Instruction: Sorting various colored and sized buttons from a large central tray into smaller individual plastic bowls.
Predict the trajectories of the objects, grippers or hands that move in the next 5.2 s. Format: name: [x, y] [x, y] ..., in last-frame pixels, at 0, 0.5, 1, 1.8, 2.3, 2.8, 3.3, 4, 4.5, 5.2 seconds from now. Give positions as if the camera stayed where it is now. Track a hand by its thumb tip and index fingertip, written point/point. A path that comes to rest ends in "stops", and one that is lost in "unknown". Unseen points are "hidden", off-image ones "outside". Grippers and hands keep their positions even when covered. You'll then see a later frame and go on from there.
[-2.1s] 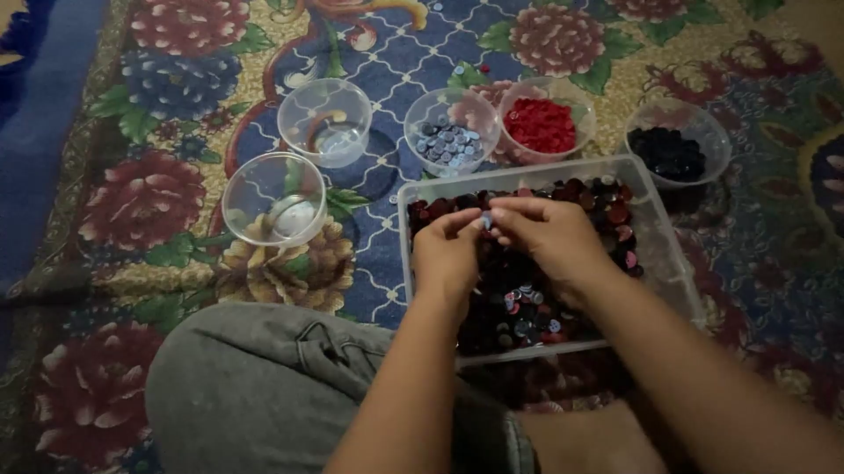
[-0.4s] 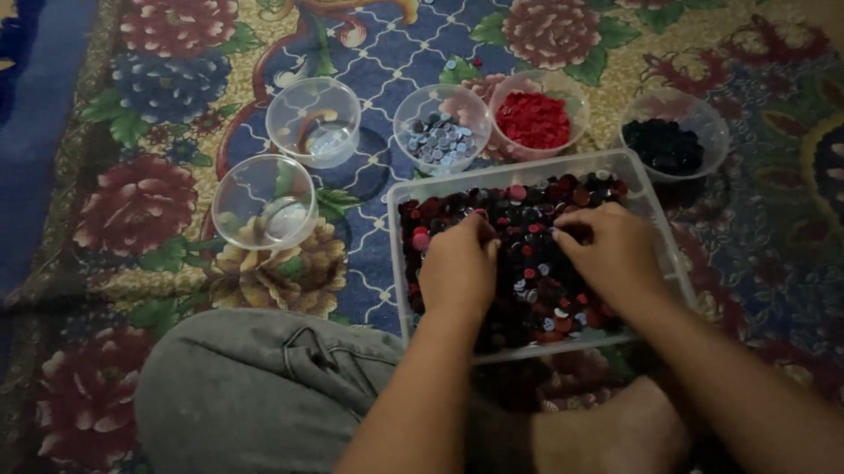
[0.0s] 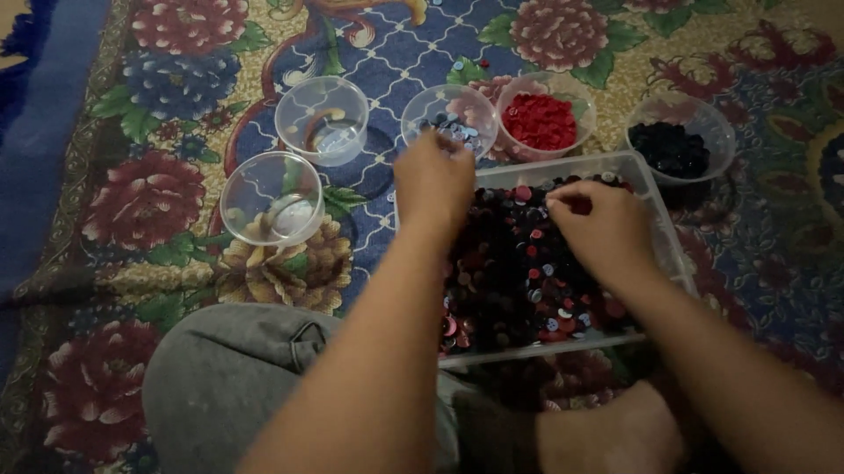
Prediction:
left hand: [459, 150]/[455, 152] [457, 179]/[447, 163] [505, 279]/[501, 270] [514, 260]/[512, 248] [524, 260]/[519, 250] [490, 247]/[485, 245] [459, 197]/[463, 211] [509, 230]/[499, 219] [507, 260]/[500, 252] [491, 269]/[498, 253]
right hand: [558, 206]/[556, 198] [515, 131]/[514, 116] [542, 282]/[540, 266] [565, 289]/[566, 272] [566, 285]/[564, 279] [537, 210]/[538, 208] [542, 172]/[528, 173] [560, 229]/[554, 207] [527, 250]/[511, 220] [598, 236]/[572, 221]

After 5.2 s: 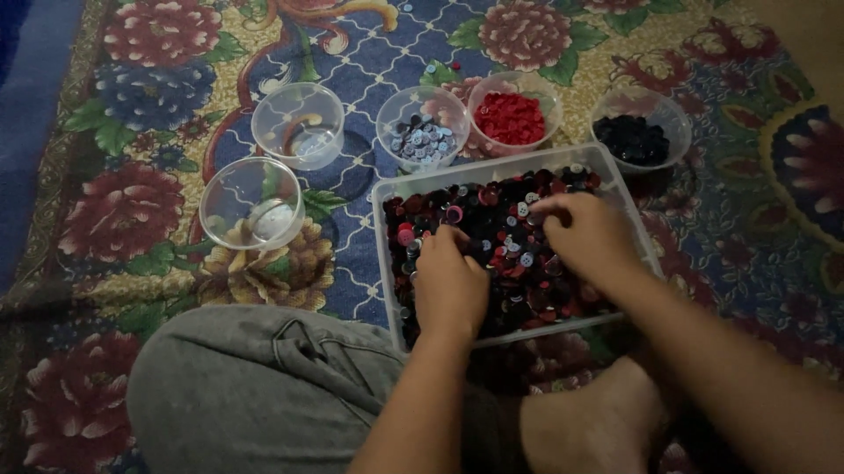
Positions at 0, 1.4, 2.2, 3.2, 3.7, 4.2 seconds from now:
left hand: [458, 263]/[464, 248] [471, 245]/[476, 246] [476, 233]/[473, 235] [437, 182]/[430, 173] [484, 251]/[483, 241] [473, 259]/[477, 247]
right hand: [558, 227]/[535, 215] [470, 128]/[460, 136] [532, 269]/[530, 254] [483, 147]/[489, 125] [523, 254]/[521, 241] [520, 255]/[523, 250]

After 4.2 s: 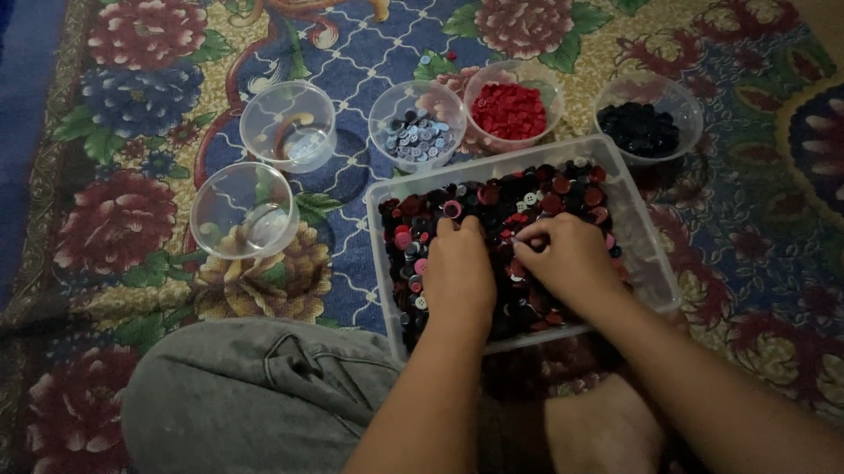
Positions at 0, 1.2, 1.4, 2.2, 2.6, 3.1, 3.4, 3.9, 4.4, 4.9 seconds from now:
pale lavender button: hidden hidden hidden hidden hidden [551, 213] [555, 222] [512, 189] hidden hidden
left hand: [470, 255]/[475, 243] [443, 153]/[404, 127] [495, 248]/[494, 250] [493, 238]/[488, 227] [482, 249]/[484, 242] [469, 245]/[466, 241] [438, 127]/[414, 124] [498, 207]/[491, 204] [475, 242]/[465, 228] [519, 300]/[503, 277]
right hand: [521, 249]/[524, 243] [533, 244]/[525, 231] [520, 294]/[520, 298] [548, 241]/[540, 230] [545, 226]/[549, 209] [560, 220]/[557, 209] [566, 225]/[564, 218] [525, 183]/[519, 186] [503, 140]/[505, 140] [530, 299]/[530, 305]

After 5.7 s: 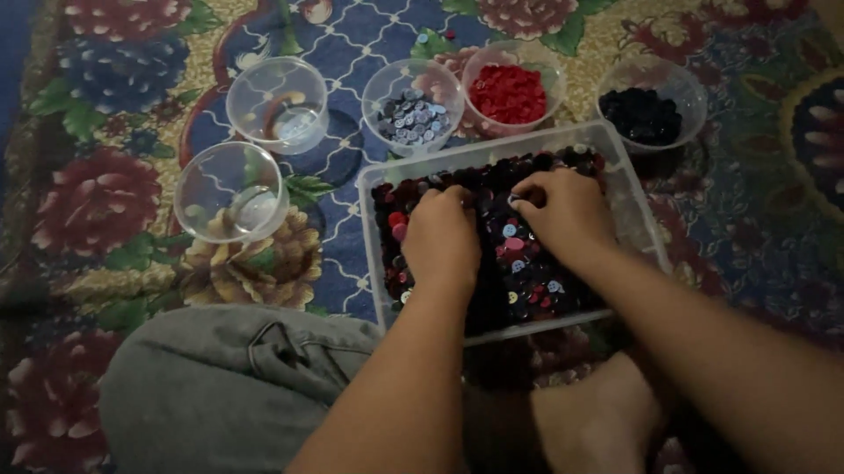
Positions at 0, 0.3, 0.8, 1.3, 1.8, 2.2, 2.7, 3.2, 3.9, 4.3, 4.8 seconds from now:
light blue button: [513, 200] [502, 177] hidden hidden hidden hidden hidden hidden hidden hidden hidden
light blue button: [509, 230] [509, 230] [509, 230] [511, 239] [488, 191] hidden hidden hidden hidden hidden hidden
pink button: [514, 244] [514, 244] [514, 244] [514, 244] [514, 244] [514, 244] [514, 244] [514, 244] [516, 228] [518, 220] [508, 221]
left hand: [464, 216]/[469, 208] [461, 213]/[466, 209] [403, 107]/[375, 84] [424, 192]/[426, 186] [428, 196]/[428, 194] [427, 201]/[423, 197] [414, 191]/[421, 189] [422, 186]/[424, 187] [454, 185]/[453, 184] [453, 189]/[451, 188] [430, 143]/[424, 152]
right hand: [523, 208]/[518, 194] [509, 187]/[512, 183] [513, 206]/[512, 202] [521, 244]/[519, 234] [486, 198]/[488, 199] [466, 187]/[472, 186] [483, 202]/[484, 199] [462, 168]/[488, 182] [490, 221]/[486, 215] [526, 227]/[525, 222] [508, 227]/[512, 209]

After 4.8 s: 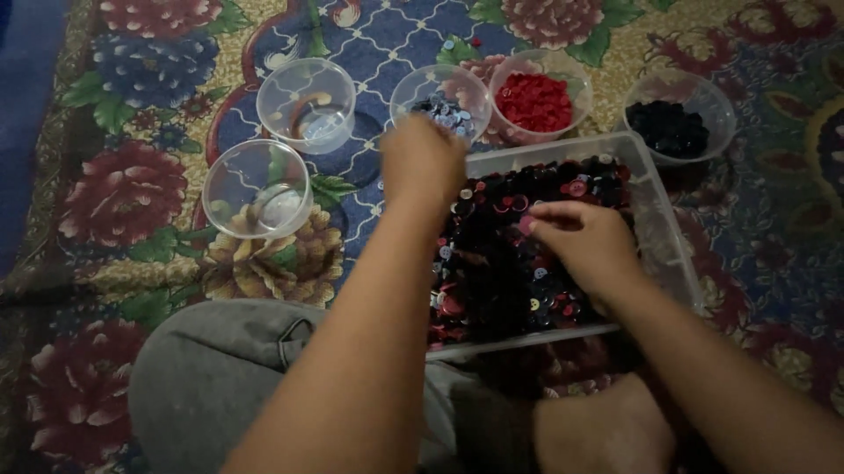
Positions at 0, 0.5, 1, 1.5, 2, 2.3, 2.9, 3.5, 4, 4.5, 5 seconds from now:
pink button: [527, 225] [478, 119] [561, 236] hidden hidden hidden hidden hidden hidden hidden hidden
left hand: [451, 144]/[445, 153] [473, 131]/[471, 129] [448, 114]/[437, 112] [529, 264]/[523, 240] [458, 223]/[453, 194] [472, 230]/[438, 192] [496, 260]/[476, 225] [521, 221]/[529, 209] [523, 205]/[520, 205] [515, 210]/[516, 209] [470, 173]/[475, 177]
right hand: [526, 231]/[530, 213] [483, 130]/[486, 107] [585, 247]/[562, 246] [549, 244]/[543, 231] [523, 233]/[525, 212] [504, 257]/[494, 246] [575, 220]/[568, 201] [571, 162]/[575, 158] [564, 116]/[557, 117] [562, 233]/[561, 223] [563, 234]/[559, 216]

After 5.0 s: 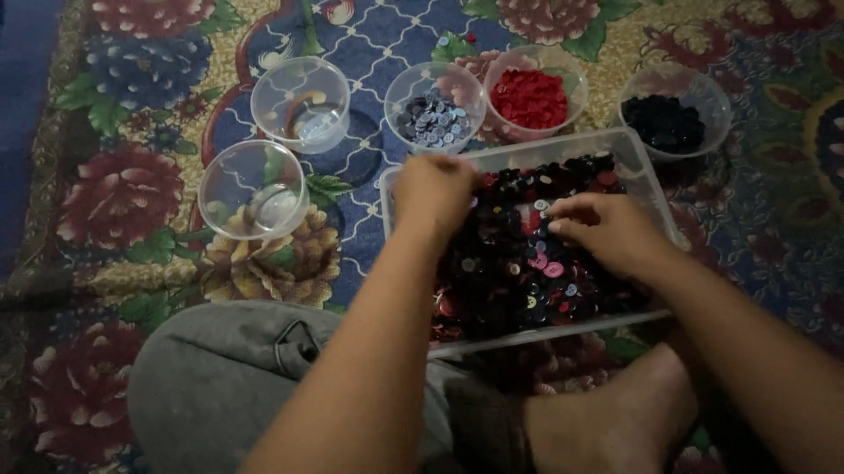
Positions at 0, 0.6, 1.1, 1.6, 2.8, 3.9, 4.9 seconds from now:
left hand: [463, 173]/[469, 176] [523, 215]/[526, 205] [491, 227]/[495, 232] [439, 130]/[430, 135] [477, 212]/[480, 225] [436, 179]/[433, 167] [480, 225]/[466, 173]
right hand: [559, 231]/[555, 214] [526, 220]/[531, 190] [531, 223]/[526, 195] [525, 214]/[531, 210] [568, 241]/[563, 234] [549, 215]/[555, 185] [521, 255]/[500, 220]

